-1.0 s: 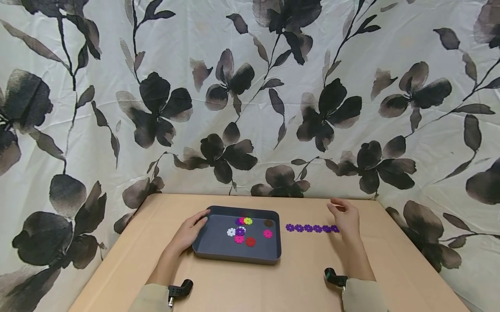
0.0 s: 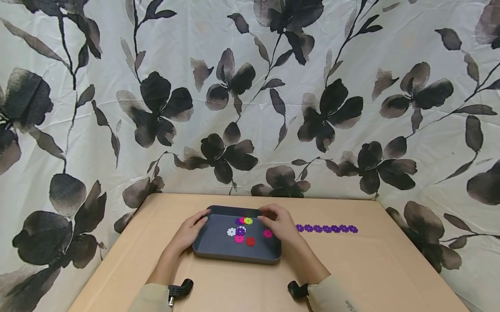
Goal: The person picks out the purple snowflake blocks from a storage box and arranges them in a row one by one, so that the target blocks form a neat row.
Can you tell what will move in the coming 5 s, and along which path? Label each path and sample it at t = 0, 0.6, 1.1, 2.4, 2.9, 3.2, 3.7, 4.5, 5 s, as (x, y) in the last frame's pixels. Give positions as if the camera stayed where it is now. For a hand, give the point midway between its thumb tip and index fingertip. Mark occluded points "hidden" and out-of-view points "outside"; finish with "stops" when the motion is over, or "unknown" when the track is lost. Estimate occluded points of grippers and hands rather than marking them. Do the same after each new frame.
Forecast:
purple snowflake block: (241, 231) (241, 231) (239, 231) (238, 232) (254, 215) (271, 206) (299, 201) (338, 207) (353, 214)
right hand: (257, 215) (237, 227) (235, 232) (235, 234) (252, 217) (269, 208) (299, 203) (340, 206) (355, 215)

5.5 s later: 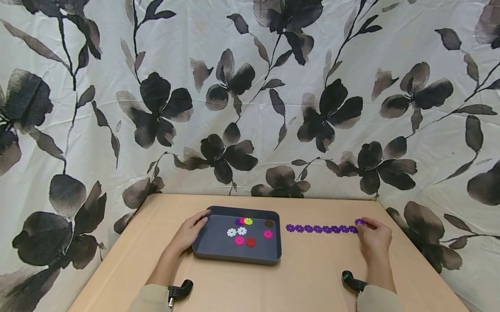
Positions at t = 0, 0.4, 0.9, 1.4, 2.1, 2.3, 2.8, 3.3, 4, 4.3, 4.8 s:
right hand: (362, 224) (363, 227) (365, 228) (365, 227) (339, 204) (317, 203) (274, 209) (244, 216) (237, 222) stops

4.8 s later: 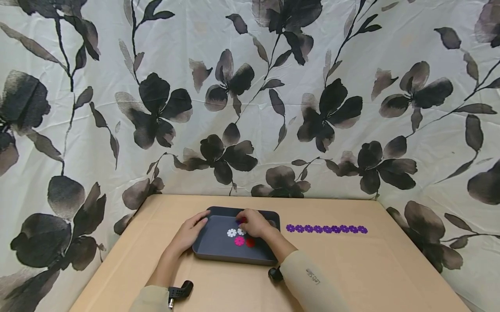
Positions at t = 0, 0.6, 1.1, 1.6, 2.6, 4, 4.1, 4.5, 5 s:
purple snowflake block: (240, 223) (241, 224) (242, 225) (243, 226) (243, 227) (289, 203) (292, 202) (314, 200) (342, 207)
right hand: (236, 225) (237, 225) (239, 227) (239, 228) (239, 230) (287, 203) (292, 202) (315, 201) (343, 207)

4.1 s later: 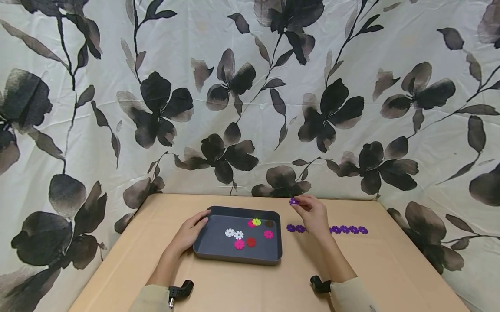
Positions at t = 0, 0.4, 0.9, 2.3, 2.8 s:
purple snowflake block: (293, 202) (315, 200) (343, 207) (373, 229) (373, 230)
right hand: (292, 203) (316, 201) (344, 208) (376, 229) (377, 229)

